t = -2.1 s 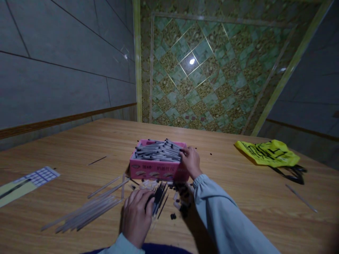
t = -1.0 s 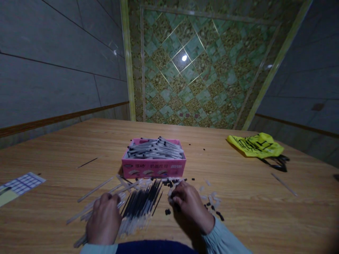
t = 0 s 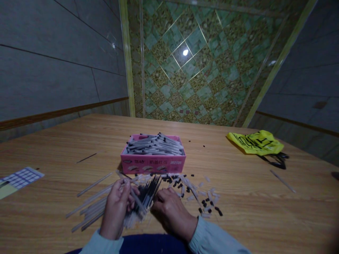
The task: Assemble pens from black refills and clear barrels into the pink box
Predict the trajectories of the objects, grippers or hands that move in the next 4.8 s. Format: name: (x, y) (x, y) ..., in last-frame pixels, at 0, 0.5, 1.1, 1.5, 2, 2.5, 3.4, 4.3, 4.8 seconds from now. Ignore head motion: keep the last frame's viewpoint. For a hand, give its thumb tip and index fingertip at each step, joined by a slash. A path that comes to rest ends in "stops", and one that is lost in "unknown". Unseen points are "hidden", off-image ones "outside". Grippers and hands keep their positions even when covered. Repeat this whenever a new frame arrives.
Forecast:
clear pen barrel: (136, 198) (135, 187) (135, 188) (141, 190) (144, 191) (138, 187) (143, 191) (146, 193) (146, 193)
black pen refill: hidden (149, 225) (173, 190) (167, 194) (161, 195) hidden hidden hidden hidden
left hand: (133, 181)/(133, 182) (135, 184)/(134, 181) (133, 187)/(134, 182) (140, 190)/(140, 186) (147, 191)/(146, 189) (138, 191)/(139, 184) (148, 189)/(145, 189) (152, 190)/(144, 190) (153, 191)/(144, 189)
right hand: (155, 211)/(155, 212) (151, 219)/(151, 219) (180, 191)/(177, 192) (173, 196)/(168, 196) (166, 198)/(161, 196) (171, 208)/(168, 209) (162, 198)/(166, 195) (164, 202)/(164, 200) (166, 191)/(164, 205)

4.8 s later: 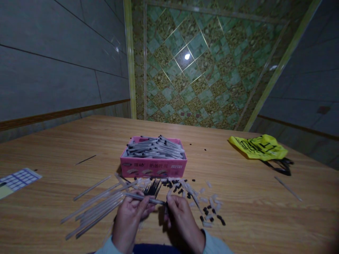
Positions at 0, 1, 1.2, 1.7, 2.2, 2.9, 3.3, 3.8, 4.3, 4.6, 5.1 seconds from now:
clear pen barrel: (146, 199) (145, 199) (145, 200) (145, 199) (141, 199) (148, 203) (151, 198) (158, 201) (160, 202) (160, 205) (158, 209)
small black pen tip: (166, 204) (163, 204) (163, 205) (162, 204) (149, 214) hidden hidden hidden hidden hidden hidden
small clear pen cap: hidden hidden hidden hidden hidden hidden (173, 191) (174, 188) (172, 193) (171, 198) (171, 206)
left hand: (153, 197)/(143, 194) (152, 198)/(143, 195) (151, 197)/(143, 195) (150, 197)/(143, 195) (144, 193)/(144, 193) (151, 197)/(149, 190) (154, 200)/(154, 193) (159, 204)/(159, 201) (157, 203)/(158, 214) (157, 205)/(157, 218) (155, 211)/(160, 210)
right hand: (166, 196)/(164, 212) (162, 204)/(164, 213) (164, 201)/(163, 217) (162, 204)/(165, 213) (171, 194)/(171, 202) (172, 202)/(173, 203) (173, 192)/(171, 181) (177, 184)/(176, 185) (171, 194)/(169, 194) (171, 197)/(172, 204) (171, 198)/(180, 210)

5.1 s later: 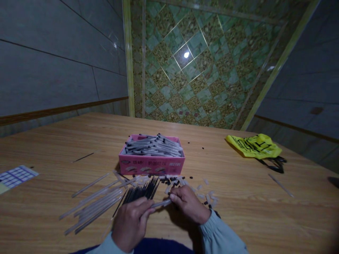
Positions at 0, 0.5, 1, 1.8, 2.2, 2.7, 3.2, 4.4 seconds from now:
clear pen barrel: (156, 205) (157, 204) (156, 200) (176, 163) (176, 140) (169, 140) hidden hidden
small clear pen cap: (168, 202) (169, 197) (167, 195) (186, 167) (185, 144) hidden hidden hidden
clear pen barrel: hidden hidden hidden hidden hidden (112, 202) (118, 184) (131, 190)
left hand: (153, 207)/(158, 206) (155, 202)/(154, 219) (153, 204)/(157, 208) (115, 194)/(117, 196) (105, 203)/(109, 201) (106, 206)/(113, 203) (118, 187)/(123, 182) (137, 187)/(134, 183)
right hand: (169, 194)/(177, 206) (171, 197)/(168, 201) (170, 191)/(170, 200) (188, 168)/(187, 165) (186, 144)/(185, 142) (179, 143)/(176, 141) (175, 171)/(171, 168) (151, 204)/(150, 204)

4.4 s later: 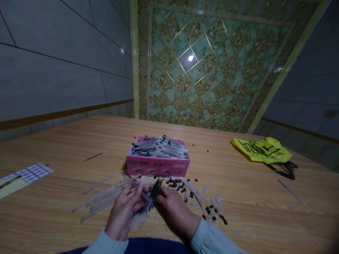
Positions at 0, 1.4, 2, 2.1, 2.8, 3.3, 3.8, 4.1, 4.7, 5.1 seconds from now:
clear pen barrel: (139, 190) (143, 195) (150, 186) (150, 186) (153, 184) (151, 190) (137, 189) (141, 191) (146, 194) (151, 195)
black pen refill: hidden (162, 222) (169, 216) (169, 216) (170, 213) (169, 218) (185, 205) (181, 204) (177, 203) (168, 200)
left hand: (145, 187)/(141, 183) (148, 189)/(147, 190) (135, 183)/(142, 180) (139, 184)/(142, 182) (137, 184)/(142, 181) (142, 187)/(142, 184) (135, 190)/(137, 187) (137, 190)/(139, 185) (141, 190)/(142, 187) (145, 193)/(146, 191)
right hand: (157, 204)/(156, 205) (155, 205)/(161, 201) (168, 196)/(167, 195) (169, 197)/(168, 195) (167, 191)/(170, 192) (165, 195)/(168, 193) (186, 208)/(191, 207) (181, 207)/(185, 206) (180, 206)/(181, 203) (170, 202)/(169, 201)

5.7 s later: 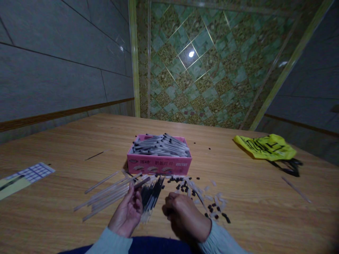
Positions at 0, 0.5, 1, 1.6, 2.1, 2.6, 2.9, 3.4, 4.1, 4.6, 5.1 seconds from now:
clear pen barrel: (141, 183) (149, 190) (149, 190) (150, 191) (153, 192) (150, 191) (151, 192) (151, 192) (152, 191) (153, 193) (145, 194)
small black pen tip: hidden (174, 185) (169, 191) (170, 192) (172, 195) (170, 193) (171, 194) (170, 195) (171, 193) (171, 197) (154, 208)
left hand: (134, 189)/(137, 183) (143, 191)/(142, 188) (142, 190)/(143, 186) (146, 189)/(145, 188) (147, 188)/(147, 189) (145, 187)/(145, 188) (145, 188)/(146, 188) (145, 187)/(146, 188) (146, 187)/(147, 187) (149, 187)/(150, 187) (151, 190)/(151, 185)
right hand: (171, 217)/(167, 221) (175, 185)/(174, 183) (168, 193)/(171, 190) (170, 196)/(170, 193) (172, 186)/(173, 205) (169, 192)/(171, 201) (171, 189)/(172, 203) (170, 189)/(173, 204) (171, 186)/(172, 203) (191, 181)/(187, 179) (191, 183)/(187, 180)

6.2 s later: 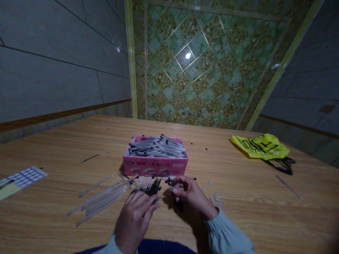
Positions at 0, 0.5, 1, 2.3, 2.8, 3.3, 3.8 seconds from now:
clear pen barrel: (151, 202) (155, 202) (155, 206) (153, 202) (155, 202) (173, 143) (171, 141)
small clear pen cap: (172, 189) (164, 199) (161, 205) (161, 202) (160, 202) hidden hidden
left hand: (156, 205)/(160, 197) (156, 205)/(159, 202) (154, 207)/(159, 208) (152, 202)/(156, 201) (151, 203)/(157, 200) (137, 192)/(141, 184) (117, 197)/(123, 187)
right hand: (172, 190)/(172, 187) (164, 198)/(163, 197) (165, 204)/(162, 208) (164, 202)/(164, 203) (160, 201)/(163, 203) (185, 142)/(184, 143) (182, 144)/(179, 143)

